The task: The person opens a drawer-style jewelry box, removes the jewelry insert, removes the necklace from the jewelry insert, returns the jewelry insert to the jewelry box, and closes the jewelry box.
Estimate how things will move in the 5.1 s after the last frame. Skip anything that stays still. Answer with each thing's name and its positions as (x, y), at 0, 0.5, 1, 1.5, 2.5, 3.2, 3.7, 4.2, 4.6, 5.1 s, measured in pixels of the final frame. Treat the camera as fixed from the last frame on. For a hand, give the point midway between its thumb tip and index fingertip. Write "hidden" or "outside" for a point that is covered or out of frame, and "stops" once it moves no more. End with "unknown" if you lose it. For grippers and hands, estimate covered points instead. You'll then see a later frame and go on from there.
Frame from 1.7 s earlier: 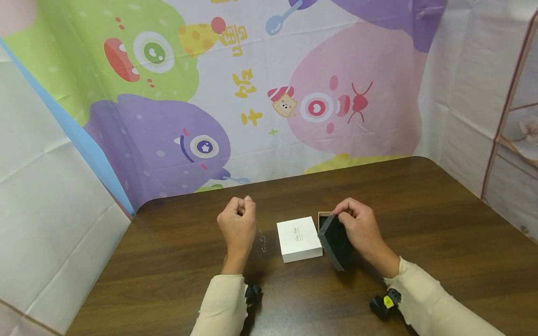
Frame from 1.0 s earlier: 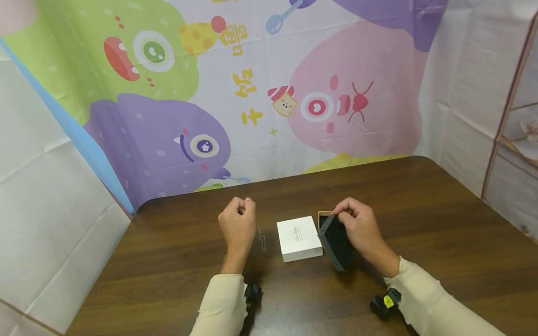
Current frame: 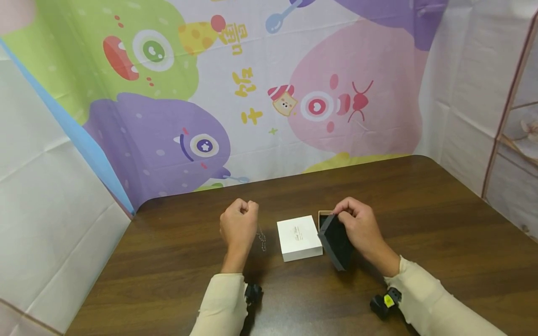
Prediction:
left hand: (249, 207) (248, 209) (248, 210) (247, 212) (250, 215) (251, 216) (252, 217) (253, 218) stops

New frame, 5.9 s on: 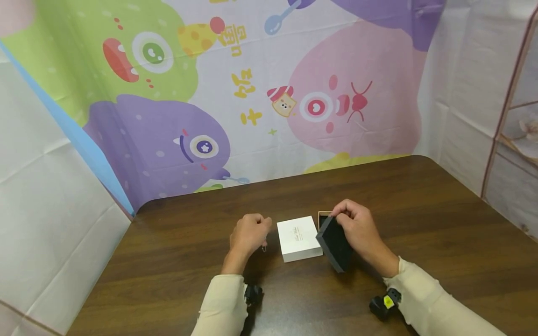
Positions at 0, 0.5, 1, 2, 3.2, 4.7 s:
black foam jewelry insert: (335, 243) (335, 242) (335, 242) (334, 242) (329, 239) (329, 222)
left hand: (266, 222) (270, 222) (274, 224) (275, 228) stops
right hand: (329, 213) (329, 213) (329, 212) (329, 212) (327, 212) (332, 201)

